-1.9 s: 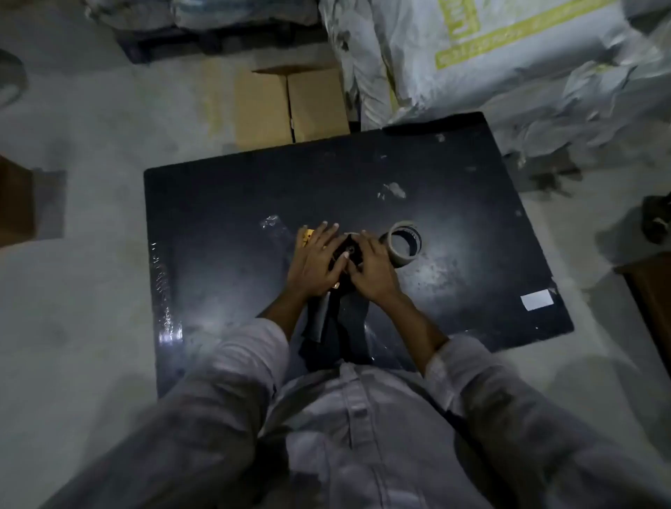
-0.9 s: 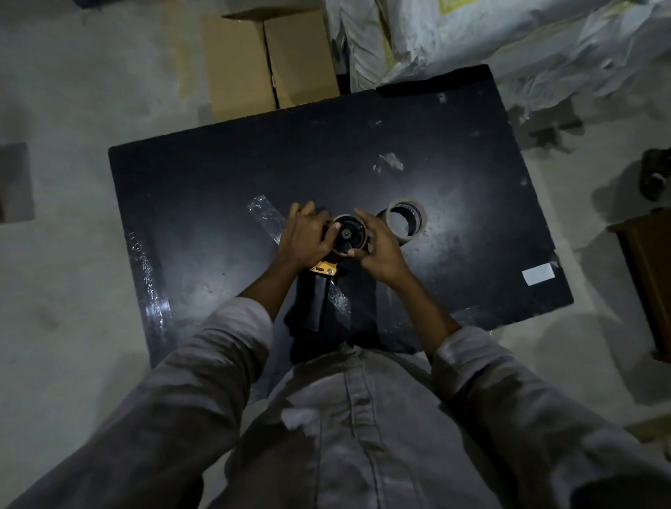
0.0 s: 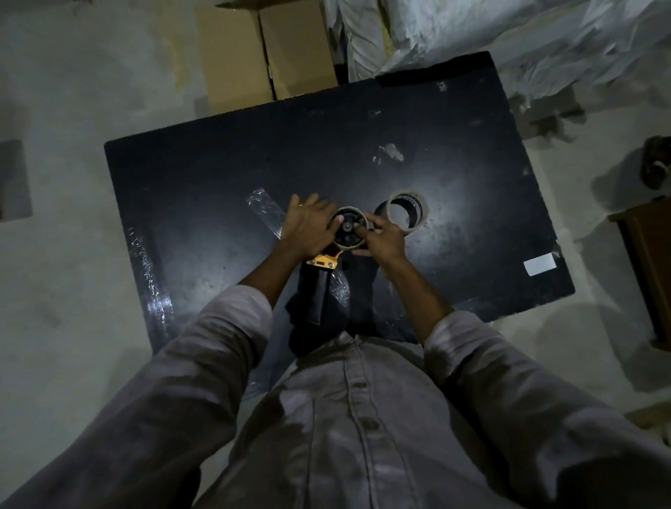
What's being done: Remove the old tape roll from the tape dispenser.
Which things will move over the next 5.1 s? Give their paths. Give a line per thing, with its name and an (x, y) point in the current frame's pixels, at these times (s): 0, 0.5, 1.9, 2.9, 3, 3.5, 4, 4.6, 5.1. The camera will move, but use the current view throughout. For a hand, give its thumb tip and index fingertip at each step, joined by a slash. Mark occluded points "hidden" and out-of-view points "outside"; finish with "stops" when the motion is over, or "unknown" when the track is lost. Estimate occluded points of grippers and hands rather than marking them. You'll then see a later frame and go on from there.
yellow and black tape dispenser: (325, 256) (325, 257) (328, 264) (333, 275) stops
nearly empty tape roll: (349, 227) (350, 228) (347, 234) (349, 241) stops
left hand: (339, 210)/(330, 210) (338, 217)/(334, 210) (335, 230)/(333, 224) (337, 239)/(336, 233) (337, 239)/(335, 232) (339, 236)/(330, 230) (343, 240)/(332, 232) (343, 239)/(328, 236) (344, 235)/(327, 239)
right hand: (355, 225)/(362, 214) (353, 217)/(358, 218) (357, 228)/(367, 223) (357, 246)/(366, 242) (358, 242)/(367, 239) (358, 238)/(367, 233) (353, 242)/(363, 234) (348, 243)/(363, 236) (354, 236)/(367, 234)

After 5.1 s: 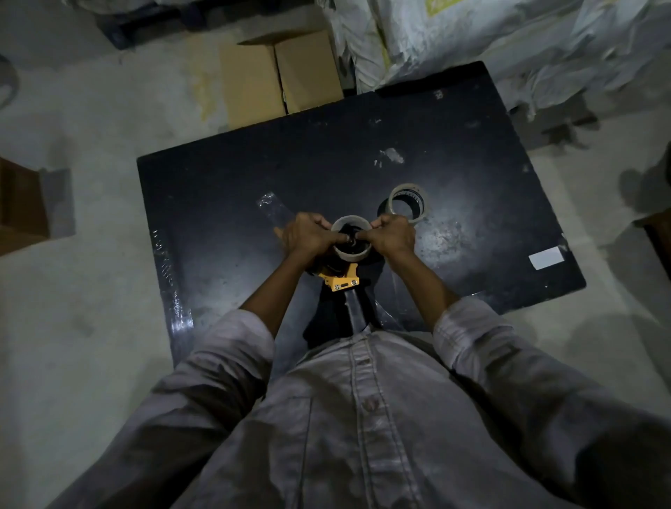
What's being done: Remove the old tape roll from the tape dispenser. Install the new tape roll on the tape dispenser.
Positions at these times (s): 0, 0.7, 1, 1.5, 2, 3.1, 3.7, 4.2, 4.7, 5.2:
nearly empty tape roll: (351, 238) (426, 256) (414, 265) stops
fuller clear tape roll: (406, 204) (406, 204) (406, 204) (399, 206) (371, 206) (361, 217) (356, 224) (350, 229) (348, 242) (342, 237)
left hand: (347, 231)/(331, 235) (372, 241)/(372, 241) (364, 237)/(363, 232) (349, 222)/(348, 215) (388, 232)/(367, 167) (348, 224)/(342, 209) (337, 227)/(335, 223) (328, 234)/(326, 232) (339, 246)/(339, 213) (339, 211)/(342, 214)
right hand: (356, 233)/(369, 231) (441, 252)/(440, 254) (438, 226)/(441, 217) (392, 227)/(395, 180) (381, 199)/(374, 189) (353, 213)/(361, 211) (354, 235)/(355, 216) (350, 246)/(347, 217) (355, 236)/(343, 197) (349, 219)/(344, 200)

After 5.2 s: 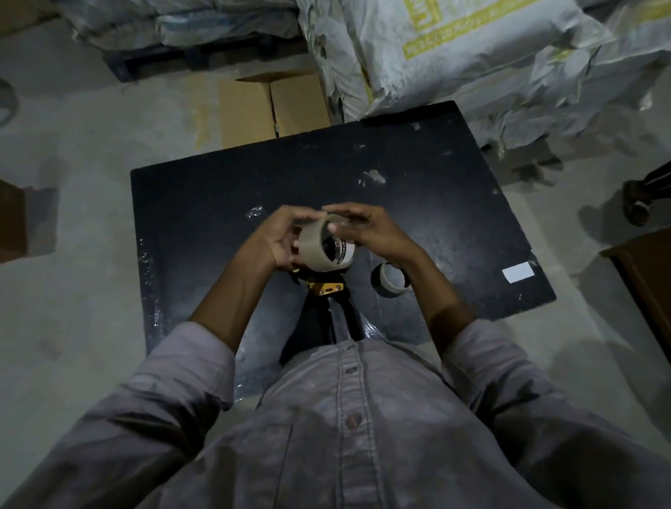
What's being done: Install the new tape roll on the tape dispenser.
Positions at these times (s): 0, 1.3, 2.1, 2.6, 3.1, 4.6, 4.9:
fuller clear tape roll: (326, 242) (335, 246) (343, 247) (335, 246) (332, 251) (338, 252) (339, 254)
left hand: (324, 217)/(327, 220) (321, 235)/(318, 235) (335, 234)/(328, 233) (311, 220)/(307, 233) (303, 225)/(290, 238) (305, 238)/(307, 250) (307, 238)/(309, 251)
right hand: (333, 223)/(329, 207) (352, 238)/(359, 253) (358, 240)/(363, 250) (356, 203)/(350, 222) (362, 210)/(351, 239) (368, 215)/(355, 240) (368, 217)/(358, 239)

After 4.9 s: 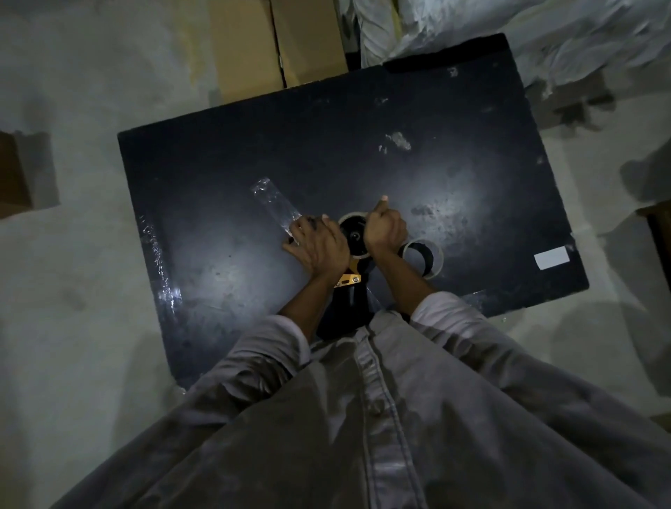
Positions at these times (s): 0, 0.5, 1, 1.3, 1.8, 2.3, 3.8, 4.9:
left hand: (320, 218)/(322, 229) (317, 217)/(314, 227) (321, 216)/(317, 229) (334, 216)/(329, 220) (337, 238)/(334, 217) (344, 236)/(336, 217) (339, 251)/(332, 231) (338, 245)/(335, 240)
right hand: (389, 195)/(377, 217) (383, 202)/(373, 211) (382, 201)/(378, 209) (397, 187)/(371, 207) (372, 233)/(375, 223) (367, 226)/(368, 215) (373, 228)/(365, 211) (364, 225)/(364, 203)

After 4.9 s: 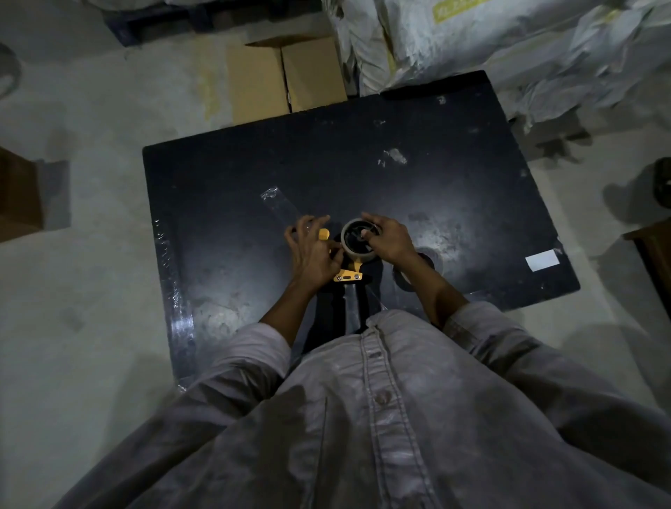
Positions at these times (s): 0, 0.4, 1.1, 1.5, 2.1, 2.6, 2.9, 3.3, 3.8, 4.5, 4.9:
left hand: (341, 247)/(338, 244) (340, 243)/(337, 241) (340, 248)/(340, 241) (337, 248)/(337, 243) (339, 253)/(336, 249) (334, 257)/(326, 253) (331, 259)/(323, 257) (327, 257)/(323, 251) (305, 272)/(311, 256) (317, 266)/(312, 263) (330, 259)/(321, 256)
right hand: (365, 228)/(365, 209) (381, 235)/(366, 214) (380, 235)/(365, 213) (376, 231)/(363, 212) (355, 261)/(353, 214) (356, 259)/(351, 215) (354, 263)/(346, 219) (350, 259)/(336, 229) (345, 260)/(341, 232) (348, 259)/(347, 238) (346, 258)/(347, 236)

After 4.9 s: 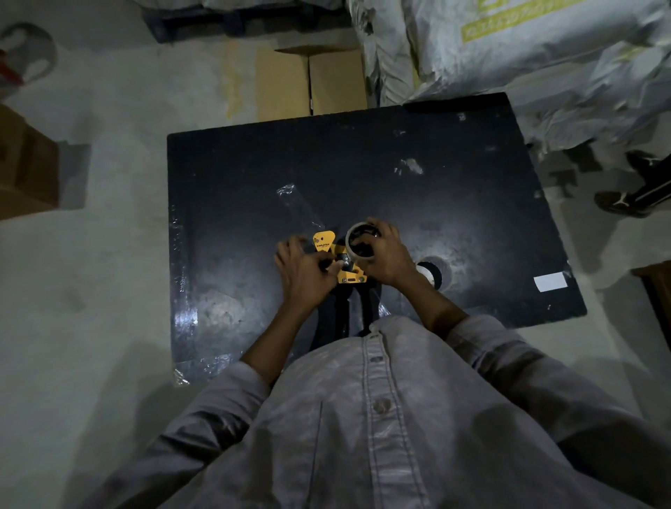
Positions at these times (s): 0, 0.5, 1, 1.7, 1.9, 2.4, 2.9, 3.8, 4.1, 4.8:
fuller clear tape roll: (364, 241) (364, 242) (365, 242) (358, 240) (355, 239) (349, 241) (358, 239) (347, 236) stops
left hand: (340, 259)/(331, 255) (355, 257)/(340, 254) (347, 256)/(341, 254) (340, 260)/(334, 255) (334, 261)/(331, 256) (328, 269)/(324, 269) (316, 288)/(315, 285) stops
right hand: (355, 260)/(358, 239) (356, 263)/(358, 240) (365, 269)/(387, 236) (344, 295)/(361, 300) (344, 294)/(363, 299) (345, 297)/(360, 294) (355, 293)/(372, 296) (355, 291)/(372, 259) (337, 290)/(364, 253) (339, 286)/(366, 253)

